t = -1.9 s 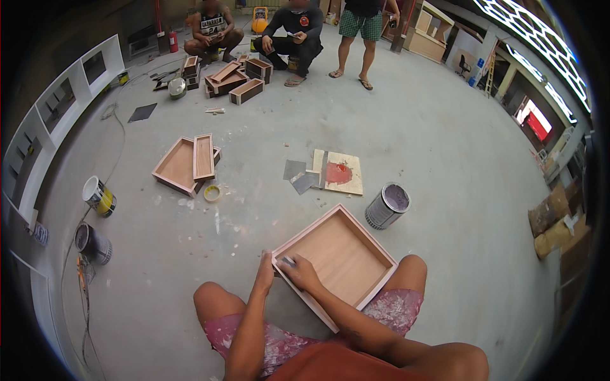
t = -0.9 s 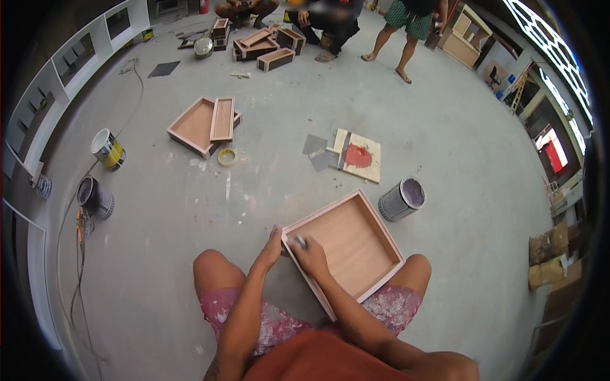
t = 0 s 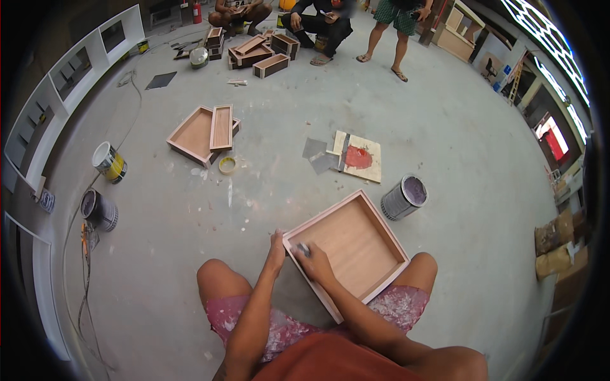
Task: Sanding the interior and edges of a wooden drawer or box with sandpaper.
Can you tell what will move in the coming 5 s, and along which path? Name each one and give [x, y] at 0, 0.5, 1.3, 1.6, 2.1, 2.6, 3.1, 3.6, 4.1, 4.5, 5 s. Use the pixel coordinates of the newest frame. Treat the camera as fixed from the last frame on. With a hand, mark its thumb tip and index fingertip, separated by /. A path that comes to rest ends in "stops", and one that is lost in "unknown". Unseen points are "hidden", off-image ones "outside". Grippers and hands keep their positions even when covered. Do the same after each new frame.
gray sandpaper block: [304, 250] [300, 235] [304, 247] [302, 240] [304, 248] [298, 242] [300, 246] [300, 243] [306, 254] [303, 249] [310, 264]
right hand: [291, 246]/[299, 245] [288, 237]/[296, 240] [293, 247]/[298, 249] [293, 241]/[297, 244] [291, 246]/[298, 249] [289, 244]/[296, 245] [288, 244]/[296, 245] [292, 245]/[299, 247] [299, 256]/[306, 256] [295, 252]/[302, 251] [301, 263]/[308, 264]

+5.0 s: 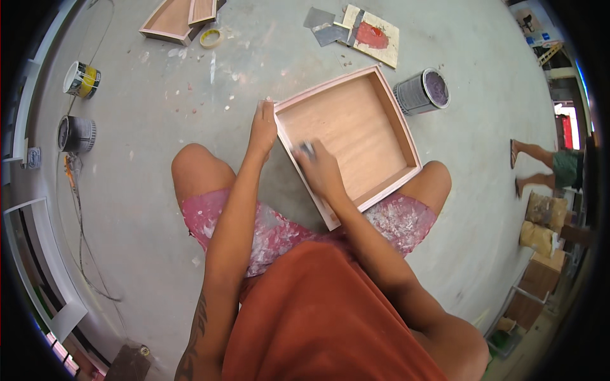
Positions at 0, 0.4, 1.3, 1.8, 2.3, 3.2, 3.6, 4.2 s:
gray sandpaper block: [309, 150] [310, 146] [313, 155] [321, 177] [315, 157] [312, 139] [314, 155] [309, 136]
right hand: [298, 149]/[306, 150] [295, 146]/[305, 147] [301, 152]/[308, 152] [304, 166]/[313, 165] [300, 149]/[310, 151] [300, 144]/[309, 146] [304, 155]/[314, 160] [296, 134]/[304, 136]

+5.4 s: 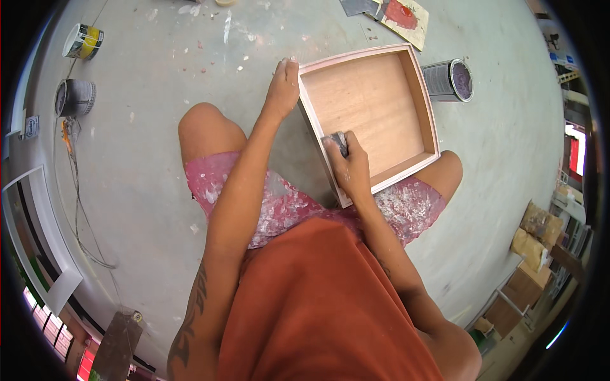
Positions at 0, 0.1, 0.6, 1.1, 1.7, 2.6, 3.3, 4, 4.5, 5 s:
gray sandpaper block: [338, 144] [335, 110] [333, 114] [330, 90] [331, 113] [318, 73] [322, 86] [321, 84] [316, 73] [323, 99]
left hand: [296, 58]/[298, 68] [302, 55]/[304, 63] [299, 53]/[302, 58] [300, 51]/[305, 58] [294, 54]/[302, 66] [295, 56]/[312, 65] stops
right hand: [326, 132]/[333, 134] [320, 104]/[328, 107] [323, 111]/[331, 114] [318, 90]/[327, 93] [321, 111]/[328, 112] [309, 71]/[318, 77] [308, 80]/[317, 83] [309, 83]/[317, 86] [307, 76]/[317, 79] [311, 88]/[318, 91]

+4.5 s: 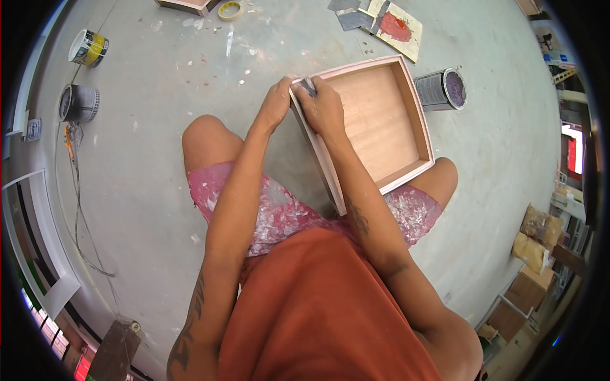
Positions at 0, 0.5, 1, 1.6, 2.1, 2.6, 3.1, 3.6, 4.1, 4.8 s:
large shallow wooden drawer: [364, 129] [360, 128] [365, 128] [364, 129] [359, 126] [358, 116] [360, 111] [355, 112] [365, 112] [353, 105]
gray sandpaper block: [307, 88] [314, 113] [319, 115] [319, 115] [336, 103] [331, 148] [317, 122] [322, 150] [322, 115] [306, 110]
left hand: [288, 77]/[303, 86] [288, 77]/[302, 83] [286, 74]/[300, 82] [284, 71]/[291, 82] [279, 66]/[288, 72] [295, 66]/[281, 60] [295, 60]/[284, 53] [289, 62]/[277, 54] [296, 62]/[285, 54] [285, 69]/[278, 66]
right hand: [298, 92]/[308, 94] [302, 103]/[310, 106] [307, 116]/[316, 117] [309, 116]/[318, 119] [332, 90]/[333, 93] [328, 156]/[336, 134] [317, 138]/[329, 119] [320, 151]/[331, 132] [318, 132]/[332, 110] [309, 131]/[327, 110]

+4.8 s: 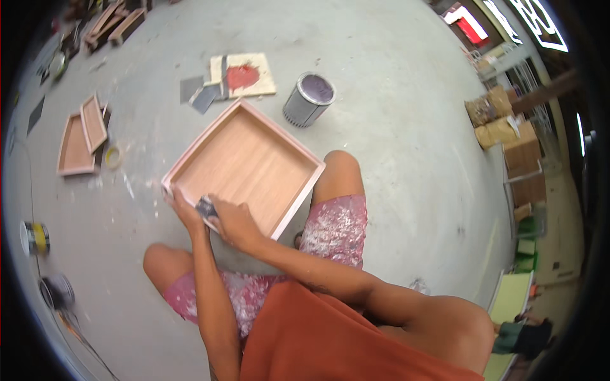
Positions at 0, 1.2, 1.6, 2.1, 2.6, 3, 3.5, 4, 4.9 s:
gray sandpaper block: [208, 208] [228, 230] [230, 231] [207, 207] [212, 212] [213, 219] [227, 229] [204, 206] [216, 222]
left hand: [178, 185]/[175, 183] [169, 190]/[162, 188] [169, 188]/[162, 188] [167, 186]/[165, 184] [169, 188]/[164, 187] stops
right hand: [220, 221]/[222, 196] [228, 238]/[226, 216] [229, 238]/[227, 216] [211, 219]/[210, 197] [217, 224]/[216, 203] [218, 229]/[215, 207] [227, 235]/[225, 212] [212, 222]/[210, 199] [220, 231]/[218, 209]

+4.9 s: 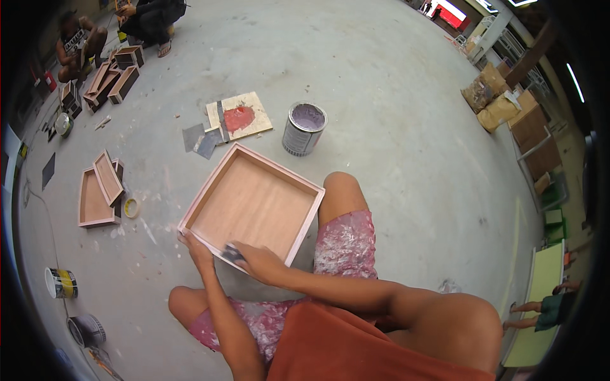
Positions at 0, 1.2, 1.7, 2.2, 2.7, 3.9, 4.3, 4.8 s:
gray sandpaper block: [233, 253] [228, 247] [245, 260] [222, 239] [225, 248] [226, 220] [238, 247] [246, 254]
right hand: [237, 261]/[233, 241] [232, 255]/[228, 235] [245, 265]/[240, 246] [231, 253]/[227, 232] [234, 259]/[230, 239] [227, 226]/[223, 208] [244, 255]/[239, 235] [246, 257]/[242, 238]

